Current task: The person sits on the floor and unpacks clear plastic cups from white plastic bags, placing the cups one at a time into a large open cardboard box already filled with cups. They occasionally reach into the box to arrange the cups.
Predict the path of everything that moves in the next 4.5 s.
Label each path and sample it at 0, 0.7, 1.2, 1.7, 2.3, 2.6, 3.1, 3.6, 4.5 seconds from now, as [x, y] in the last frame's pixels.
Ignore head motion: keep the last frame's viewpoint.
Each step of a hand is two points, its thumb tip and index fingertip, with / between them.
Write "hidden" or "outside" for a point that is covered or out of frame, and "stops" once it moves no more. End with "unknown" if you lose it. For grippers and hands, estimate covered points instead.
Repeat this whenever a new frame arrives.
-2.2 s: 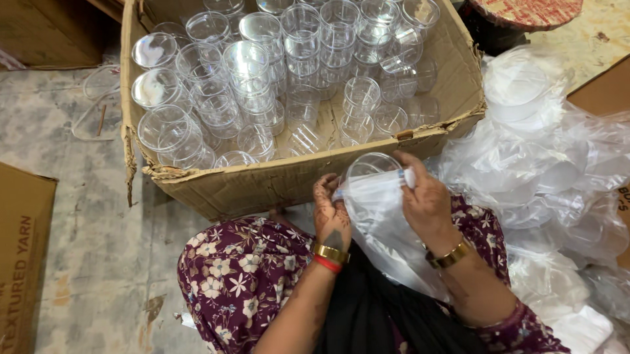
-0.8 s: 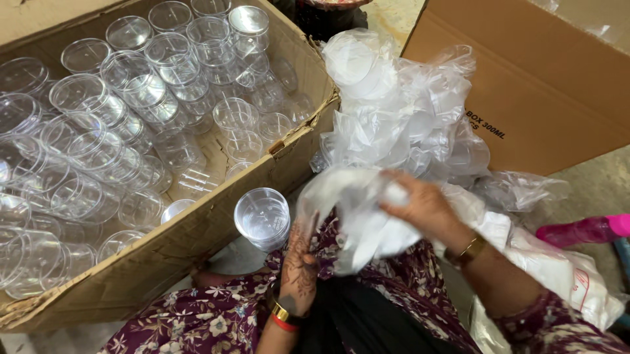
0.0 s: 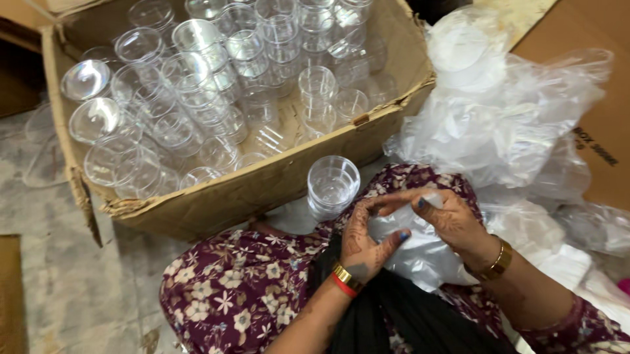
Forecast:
bundle of thin plastic bags: [421, 251] [414, 250] [410, 252] [411, 259] [403, 229] [399, 234] [424, 251] [420, 255] [433, 247]
clear plastic cup with bag: [334, 181] [334, 181] [334, 181] [334, 181] [335, 181] [350, 194] [351, 254] [356, 212] [414, 154]
left hand: [402, 229]/[385, 203] [380, 209]/[376, 207] [374, 214]/[376, 217] [320, 197]/[336, 200] [310, 189]/[305, 181] [317, 194]/[310, 179] [331, 198]/[347, 200] [297, 205]/[320, 184] [306, 215]/[340, 186]
right hand: [416, 203]/[387, 203] [408, 201]/[399, 202] [402, 209]/[395, 209] [413, 224]/[407, 242] [356, 174]/[362, 161] [370, 176]/[367, 160] [383, 188]/[377, 178] [390, 207]/[381, 197] [444, 163]/[440, 159]

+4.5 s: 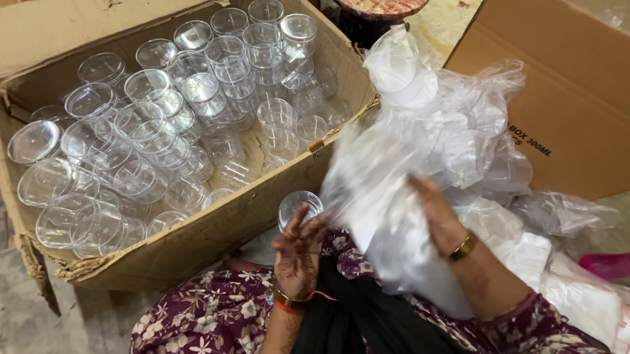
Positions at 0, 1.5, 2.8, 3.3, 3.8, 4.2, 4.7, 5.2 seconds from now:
bundle of thin plastic bags: [408, 256] [378, 281] [379, 279] [373, 278] [356, 264] [362, 264] [358, 263] [381, 286]
clear plastic cup with bag: [299, 211] [299, 211] [299, 211] [299, 211] [304, 212] [311, 221] [313, 223] [343, 268]
left hand: [276, 245]/[307, 211] [329, 222]/[328, 220] [335, 225]/[334, 226] [257, 217]/[265, 220] [279, 213]/[270, 206] [290, 213]/[282, 207] [291, 217]/[290, 209] [282, 222]/[297, 216]
right hand: [404, 174]/[401, 170] [355, 222]/[348, 217] [353, 221]/[346, 219] [345, 230]/[344, 236] [325, 212]/[333, 209] [332, 218]/[338, 214] [332, 214]/[334, 208] [319, 227]/[311, 232]

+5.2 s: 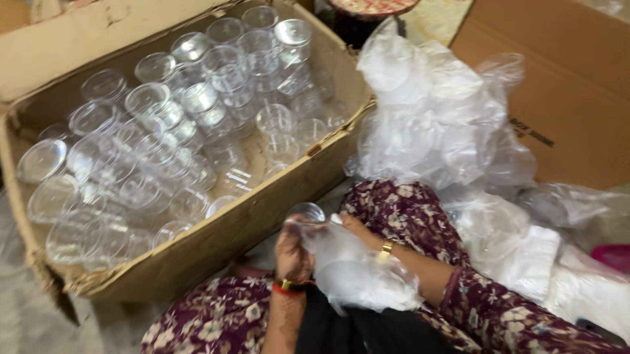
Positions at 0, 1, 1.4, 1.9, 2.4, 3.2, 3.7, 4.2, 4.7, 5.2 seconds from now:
bundle of thin plastic bags: [389, 287] [411, 263] [457, 256] [473, 253] [360, 252] [346, 271] [355, 286] [350, 275] [350, 280] [350, 290]
clear plastic cup with bag: [349, 270] [373, 189] [434, 165] [433, 155] hidden hidden hidden hidden hidden hidden
clear plastic cup with bag: [305, 216] [305, 216] [305, 216] [305, 216] [305, 216] [305, 216] [305, 216] [308, 235] [313, 243] [294, 259]
left hand: [286, 226]/[301, 220] [268, 222]/[282, 200] [267, 220]/[283, 200] [262, 219]/[280, 198] [298, 229]/[298, 198] [294, 246]/[297, 249] [252, 266]/[259, 260] [285, 245]/[275, 236] [296, 251]/[293, 245] [277, 256]/[287, 244]
right hand: [324, 230]/[317, 235] [387, 213]/[403, 177] [432, 181]/[463, 161] [439, 186]/[461, 175] [326, 197]/[317, 207] [317, 228]/[313, 227] [330, 252]/[333, 255] [329, 225]/[328, 219] [324, 221]/[318, 217] [310, 230]/[303, 223]

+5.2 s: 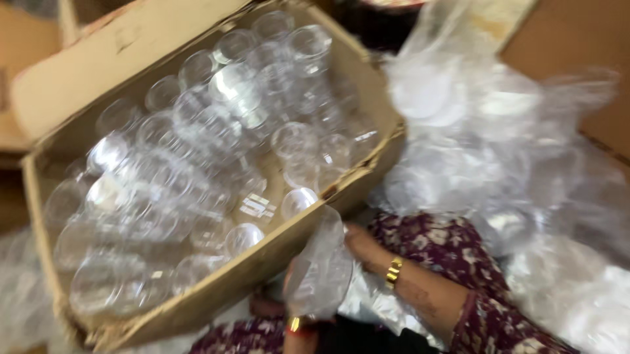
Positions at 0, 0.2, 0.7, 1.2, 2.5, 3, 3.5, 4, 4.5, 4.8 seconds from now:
bundle of thin plastic bags: [379, 305] [355, 317] [347, 315] [341, 313] [360, 295] [363, 292] [363, 288] [361, 281] [374, 283] [374, 276]
clear plastic cup with bag: [320, 275] [373, 235] [430, 165] hidden hidden hidden hidden hidden hidden hidden
left hand: [303, 269]/[313, 256] [286, 292]/[296, 263] [386, 171]/[385, 136] [305, 294]/[300, 274] [311, 267]/[311, 264] [306, 261]/[305, 257] [313, 257]/[313, 255] [305, 251]/[307, 249] [278, 272]/[284, 268] [290, 261]/[296, 259]
right hand: [337, 239]/[330, 232] [315, 258]/[307, 254] [302, 262]/[297, 261] [304, 265]/[301, 271] [325, 252]/[325, 255] [329, 255]/[324, 254] [329, 246]/[333, 251] [332, 234]/[333, 242] [342, 259]/[346, 257] [341, 230]/[341, 225]

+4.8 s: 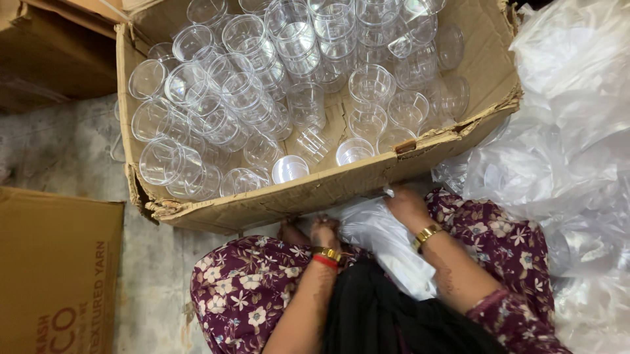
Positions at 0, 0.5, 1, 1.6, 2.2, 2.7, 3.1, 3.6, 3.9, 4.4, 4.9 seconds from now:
bundle of thin plastic bags: [399, 254] [396, 246] [404, 251] [399, 267] [394, 284] [380, 271] [377, 266] [377, 280] stops
clear plastic cup with bag: [362, 216] [364, 210] [370, 218] [388, 272] outside hidden hidden hidden hidden hidden hidden
clear plastic cup: [312, 143] [312, 143] [312, 143] [312, 143] [312, 143] [312, 143] [312, 143] [318, 138] [351, 166] hidden hidden
short stack of clear cups: [354, 152] [354, 152] [354, 152] [354, 152] [354, 152] [354, 152] [354, 152] [354, 152] [354, 152] [350, 165] [358, 177]
left hand: [321, 211]/[327, 212] [333, 196]/[338, 198] [337, 195]/[340, 194] [335, 196]/[349, 188] [602, 176]/outside [384, 213]/[378, 190] [315, 133]/[302, 115] [337, 165]/[323, 128] [351, 175]/[351, 154] [342, 170]/[333, 163] [351, 194]/[345, 168]
right hand: [381, 200]/[383, 194] [376, 190]/[368, 183] [382, 199]/[373, 189] [362, 212]/[355, 209] [340, 227]/[338, 223] [345, 235]/[338, 222] [352, 254]/[342, 241] [346, 271]/[335, 259] [342, 265]/[333, 248] [334, 269]/[321, 248] [335, 273]/[331, 268]

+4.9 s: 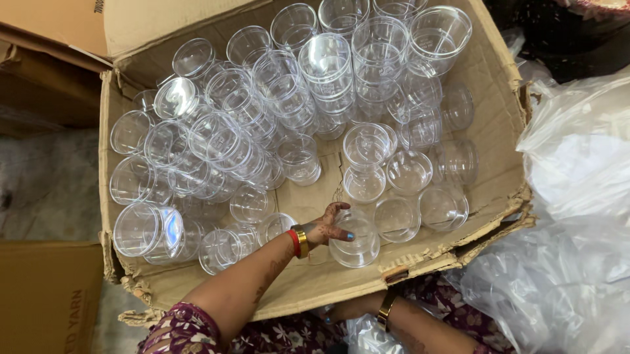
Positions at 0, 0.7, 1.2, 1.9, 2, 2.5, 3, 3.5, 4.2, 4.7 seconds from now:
bundle of thin plastic bags: [372, 336] [386, 317] [400, 274] [411, 267] [409, 266] [419, 275] [422, 284] [431, 296] [435, 303] [438, 304]
short stack of clear cups: [354, 239] [277, 299] [329, 275] [353, 283] [351, 289] stops
left hand: [351, 238]/[347, 206] [283, 182]/[304, 158] [324, 239]/[338, 235] [333, 241]/[316, 230] [321, 251]/[294, 240] [286, 246]/[271, 244] [289, 256]/[272, 253] [303, 276]/[268, 268] [302, 276]/[275, 263] [289, 260]/[286, 255]
right hand: [330, 320]/[327, 312] [346, 287]/[337, 273] [376, 238]/[372, 232] [385, 223]/[379, 221] [384, 228]/[377, 224] [396, 231]/[388, 226] [406, 236]/[402, 234] [410, 242]/[400, 232] [412, 248]/[398, 233] [414, 247]/[405, 235]

